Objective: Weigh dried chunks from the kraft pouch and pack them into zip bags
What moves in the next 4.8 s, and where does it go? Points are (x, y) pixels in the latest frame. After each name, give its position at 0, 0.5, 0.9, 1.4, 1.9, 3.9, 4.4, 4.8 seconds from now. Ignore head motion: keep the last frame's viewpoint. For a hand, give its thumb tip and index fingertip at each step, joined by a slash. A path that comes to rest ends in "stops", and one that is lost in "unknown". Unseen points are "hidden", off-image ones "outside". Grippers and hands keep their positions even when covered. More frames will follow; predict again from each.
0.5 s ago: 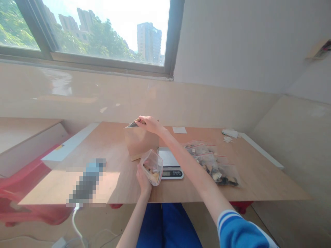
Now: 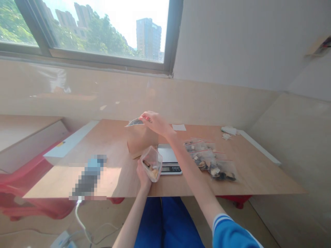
clear zip bag: hidden (151, 166) (152, 163) (153, 162) (151, 165) hidden (152, 164) (157, 162)
right hand: (142, 120)/(142, 124) (155, 181)/(151, 176) (154, 165)/(152, 169) (147, 163)/(147, 166) (147, 165)/(147, 166) (142, 116)/(133, 111) (146, 165)/(148, 168) (152, 162)/(148, 159)

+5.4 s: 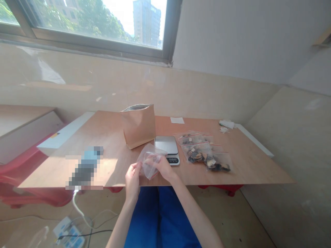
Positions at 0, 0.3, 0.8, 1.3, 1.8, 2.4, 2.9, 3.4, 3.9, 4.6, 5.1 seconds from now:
clear zip bag: (149, 162) (137, 166) (142, 169) (137, 165) (138, 162) stops
clear zip bag of dried chunks: (197, 154) (197, 154) (197, 154) (197, 154) (197, 154) (197, 154) (197, 154) (197, 154) (198, 152) (162, 175) (167, 172)
pale dried chunk: hidden (150, 163) (148, 162) (145, 161) (158, 115) hidden hidden hidden hidden hidden hidden
left hand: (142, 162)/(142, 164) (127, 171)/(122, 164) (131, 184)/(136, 171) (141, 165)/(141, 157) (147, 164)/(148, 154) (146, 165)/(148, 154) (146, 165)/(148, 155) (147, 164)/(147, 155) (143, 164)/(145, 161) (159, 165)/(162, 169) (150, 170)/(147, 180)
right hand: (146, 161)/(147, 159) (150, 160)/(150, 156) (141, 158)/(141, 153) (142, 163)/(142, 158) (158, 115)/(157, 111) (148, 106)/(141, 105) (141, 106)/(135, 108) (186, 139)/(181, 139) (200, 147)/(199, 149) (160, 170)/(156, 171) (181, 162)/(180, 164)

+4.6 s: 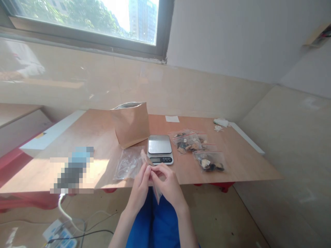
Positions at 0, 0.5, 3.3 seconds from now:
clear zip bag of dried chunks: (153, 176) (158, 173) (136, 154)
left hand: (151, 166)/(153, 169) (141, 170)/(138, 181) (132, 155)/(137, 152)
right hand: (151, 171)/(146, 172) (173, 162)/(172, 164) (124, 98)/(121, 100)

